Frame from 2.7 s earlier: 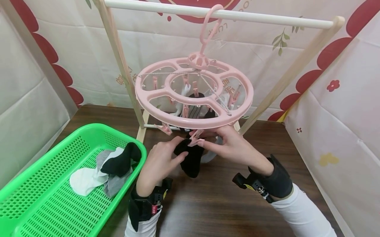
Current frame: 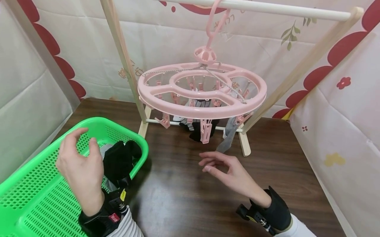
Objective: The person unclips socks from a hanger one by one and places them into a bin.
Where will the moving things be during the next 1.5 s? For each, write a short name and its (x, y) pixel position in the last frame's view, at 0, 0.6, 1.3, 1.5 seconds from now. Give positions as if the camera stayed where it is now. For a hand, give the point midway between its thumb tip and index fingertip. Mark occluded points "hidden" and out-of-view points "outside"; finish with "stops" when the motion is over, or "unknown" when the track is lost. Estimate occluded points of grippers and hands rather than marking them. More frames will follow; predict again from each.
left hand: (95, 132) (110, 131) (126, 129) unknown
right hand: (209, 161) (242, 146) (250, 113) unknown

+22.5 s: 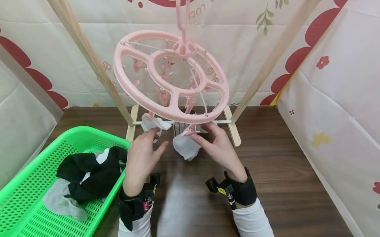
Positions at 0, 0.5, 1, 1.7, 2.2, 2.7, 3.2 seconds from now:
white sock: (187, 145) (186, 153) (171, 150) (151, 139) (133, 138) (104, 143) (104, 152)
left hand: (169, 137) (179, 146) (170, 137) (149, 133) (119, 132) (87, 138) (86, 140)
right hand: (199, 129) (193, 134) (175, 132) (172, 129) (170, 129) (171, 132) (184, 142)

